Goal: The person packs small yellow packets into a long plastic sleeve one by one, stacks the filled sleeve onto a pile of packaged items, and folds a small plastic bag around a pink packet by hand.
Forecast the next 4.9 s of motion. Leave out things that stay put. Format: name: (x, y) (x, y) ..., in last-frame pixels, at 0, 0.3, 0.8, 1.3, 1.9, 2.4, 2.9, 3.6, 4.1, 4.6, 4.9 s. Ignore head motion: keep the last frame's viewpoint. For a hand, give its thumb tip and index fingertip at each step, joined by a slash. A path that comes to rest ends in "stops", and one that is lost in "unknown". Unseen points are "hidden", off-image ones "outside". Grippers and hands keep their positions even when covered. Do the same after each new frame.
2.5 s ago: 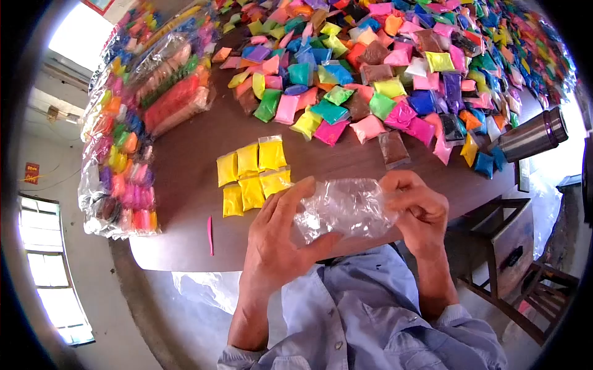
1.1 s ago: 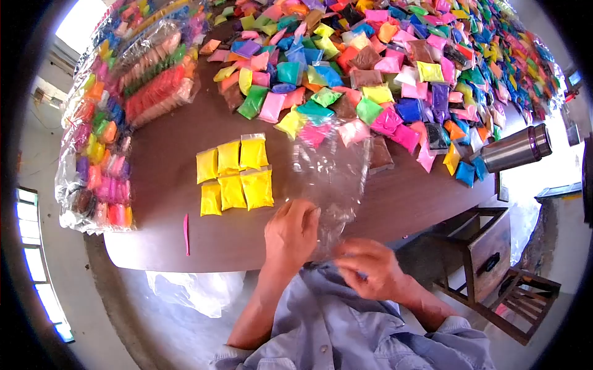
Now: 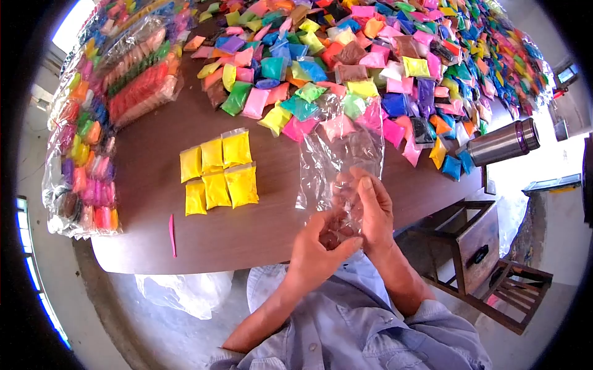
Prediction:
clear plastic sleeve bag: (340, 166) (347, 169) (336, 178) (328, 178) (323, 167) (323, 168) (333, 182) (328, 168) (316, 159) (307, 154) (314, 157)
left hand: (356, 241)/(344, 215) (355, 247)/(350, 227) (349, 258)/(343, 241) (339, 252)/(335, 238) (345, 224)/(351, 213) (347, 227)/(364, 206) (334, 176)/(341, 142) (349, 225)/(356, 194) (351, 220)/(358, 187) (346, 212)/(341, 172) (324, 203)/(310, 166)
right hand: (365, 180)/(353, 169) (375, 171)/(365, 165) (376, 157)/(370, 153) (368, 154)/(363, 148) (372, 213)/(367, 209) (375, 220)/(371, 216) (369, 242)/(367, 233) (374, 225)/(375, 217) (354, 206)/(372, 172) (338, 202)/(353, 176) (335, 204)/(348, 180)

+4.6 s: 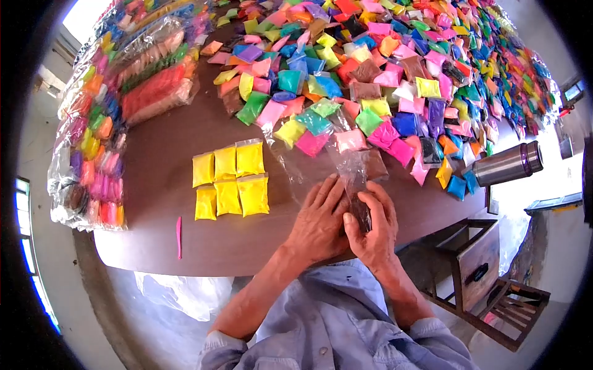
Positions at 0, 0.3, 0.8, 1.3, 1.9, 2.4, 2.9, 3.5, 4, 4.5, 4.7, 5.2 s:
clear plastic sleeve bag: (320, 168) (326, 172) (316, 177) (315, 182) (312, 179) (310, 179) (313, 180) stops
small yellow packet: (253, 194) (253, 194) (253, 194) (258, 191) (325, 213) (341, 224) (350, 224) (353, 221) stops
left hand: (353, 227)/(351, 188) (332, 217)/(322, 181) (311, 217)/(302, 191) (260, 201)/(251, 179) (314, 221)/(305, 216) (324, 233)/(329, 221) (330, 232)/(339, 220) (336, 235)/(343, 219) (338, 235)/(345, 222) (338, 235)/(349, 223) (340, 235)/(350, 223) (335, 234)/(343, 224)
right hand: (346, 217)/(363, 193) (344, 219)/(358, 196) (350, 214)/(355, 207) (334, 232)/(353, 203) (345, 218)/(355, 199) (345, 218)/(352, 204) (362, 228)/(366, 205) (347, 227)/(358, 225) (352, 234)/(356, 229) (369, 225)/(371, 207) (366, 222)/(368, 204) (367, 220)/(369, 204)

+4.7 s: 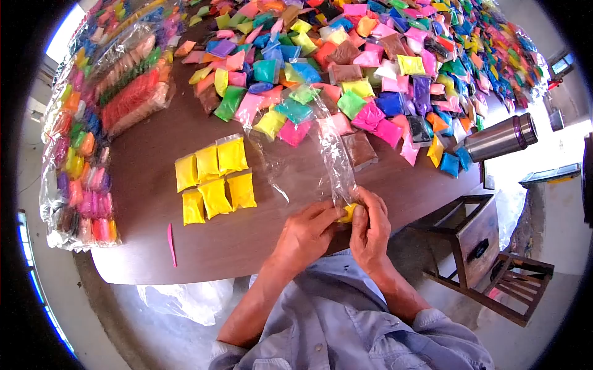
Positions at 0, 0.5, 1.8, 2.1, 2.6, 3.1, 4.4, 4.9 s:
small yellow packet: (232, 154) (232, 154) (311, 190) (339, 202) (350, 200) stops
small yellow packet: (215, 197) (215, 197) (215, 197) (215, 197) (215, 197) (224, 193) (322, 188) (337, 191)
left hand: (332, 225)/(341, 212) (327, 225)/(335, 214) (293, 196)/(290, 187) (322, 209)/(321, 201) (328, 210)/(332, 198) (237, 191)/(224, 180) (310, 192)/(307, 185) (317, 194)/(319, 184)

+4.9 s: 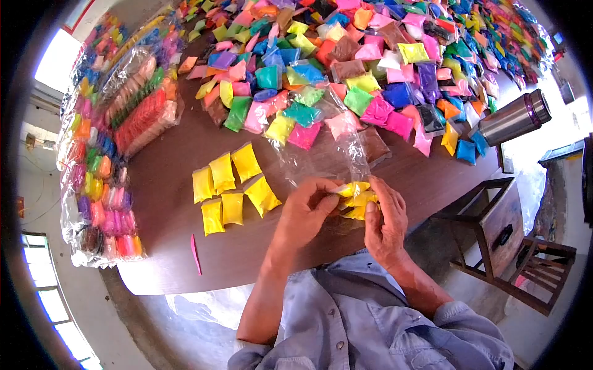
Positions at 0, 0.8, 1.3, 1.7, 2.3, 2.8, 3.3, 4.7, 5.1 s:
small yellow packet: (357, 214) (354, 217) (348, 219) (349, 218) (349, 219) (348, 219) (347, 220) (341, 227) (341, 227)
small yellow packet: (361, 200) (358, 203) (352, 205) (352, 204) (354, 205) (352, 205) (350, 207) (344, 215) (344, 215)
small yellow packet: (353, 190) (355, 189) (349, 192) (348, 193) (350, 192) (350, 192) (351, 194) (344, 203) (344, 202)
small yellow packet: (262, 196) (262, 196) (262, 196) (266, 193) (275, 218) (314, 184) (346, 180) (337, 191) (337, 190)
small yellow packet: (212, 216) (212, 216) (212, 216) (212, 216) (212, 216) (212, 216) (212, 216) (210, 213) (211, 231)
left hand: (332, 195)/(333, 185) (333, 198)/(340, 188) (327, 204)/(333, 190) (263, 197)/(257, 187) (275, 218)/(260, 198) (306, 193)/(295, 183) (328, 192)/(332, 177) (213, 216)/(201, 209) (215, 225)/(199, 216)
right hand: (371, 205)/(374, 179) (368, 206)/(371, 180) (361, 209)/(364, 182) (362, 209)/(363, 183) (361, 209)/(369, 180) (361, 210)/(370, 178) (361, 210)/(371, 174) (355, 216)/(361, 184) (355, 216)/(361, 184)

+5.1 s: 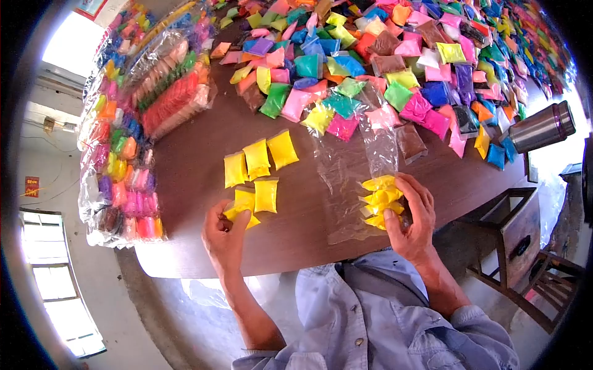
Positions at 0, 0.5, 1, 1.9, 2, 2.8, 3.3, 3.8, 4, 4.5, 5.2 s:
clear plastic sleeve bag: (357, 163) (360, 153) (357, 153) (346, 157) (345, 155) (347, 167) (347, 160) (348, 152) (347, 150) (346, 154) (337, 169)
small yellow packet: (376, 221) (378, 222) (378, 221) (373, 224) (373, 224) (373, 224) (374, 224) (374, 223) (373, 223) (372, 227) (369, 239)
small yellow packet: (380, 209) (380, 210) (378, 209) (371, 213) (371, 212) (370, 212) (371, 212) (372, 212) (371, 212) (370, 216) (365, 228)
small yellow packet: (382, 196) (382, 197) (379, 197) (370, 201) (370, 200) (369, 200) (369, 201) (369, 201) (369, 202) (367, 206) (361, 217)
small yellow packet: (379, 183) (379, 183) (381, 184) (372, 189) (372, 188) (371, 188) (370, 189) (370, 189) (369, 190) (366, 194) (359, 206)
small yellow packet: (243, 217) (351, 167) (378, 171) (371, 175) (370, 175) (369, 175) (370, 175) (371, 175) (370, 176) (368, 182) (361, 194)
small yellow packet: (266, 195) (266, 195) (266, 195) (266, 195) (266, 195) (278, 200) (333, 161) (365, 161) (368, 159) (366, 166) (356, 180)
left hand: (245, 212)/(229, 201) (341, 177)/(335, 160) (353, 180)/(356, 166) (349, 185)/(354, 173) (347, 186)/(353, 173) (278, 209)/(261, 188) (324, 171)/(314, 159) (345, 172)/(345, 158) (344, 173)/(349, 157) (342, 180)/(348, 170) (253, 206)/(245, 194)
right hand: (390, 211)/(400, 180) (390, 213)/(401, 180) (391, 196)/(404, 161) (382, 196)/(385, 164) stops

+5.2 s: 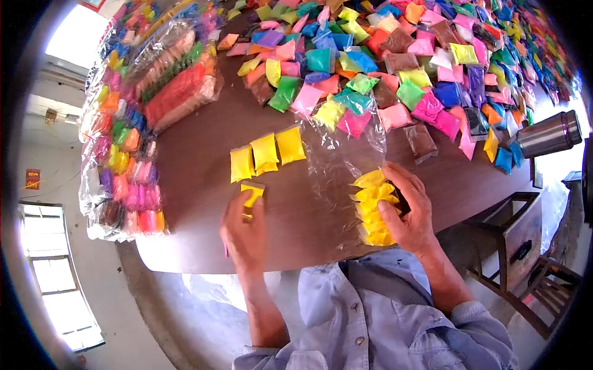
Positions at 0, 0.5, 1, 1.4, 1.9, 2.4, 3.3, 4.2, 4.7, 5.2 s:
small yellow packet: (251, 195) (268, 214) (350, 169) (369, 164) (373, 164) stops
small yellow packet: (242, 164) (242, 164) (242, 164) (242, 164) (242, 164) (242, 164) (258, 180) (344, 152) (362, 155) (369, 155)
left hand: (260, 202)/(251, 189) (265, 213)/(254, 199) (334, 178)/(329, 167) (342, 175)/(346, 161) (346, 174)/(354, 162) (283, 177)/(280, 164) (258, 187)/(249, 182) (336, 163)/(330, 145) (341, 165)/(344, 152) (345, 169)/(353, 153)
right hand: (385, 204)/(387, 171) (384, 204)/(388, 171) (387, 199)/(393, 164) (385, 194)/(392, 156) (385, 194)/(391, 160) (386, 195)/(391, 161) (386, 193)/(390, 162) (387, 193)/(391, 160) (385, 184)/(389, 148) (385, 184)/(389, 151)

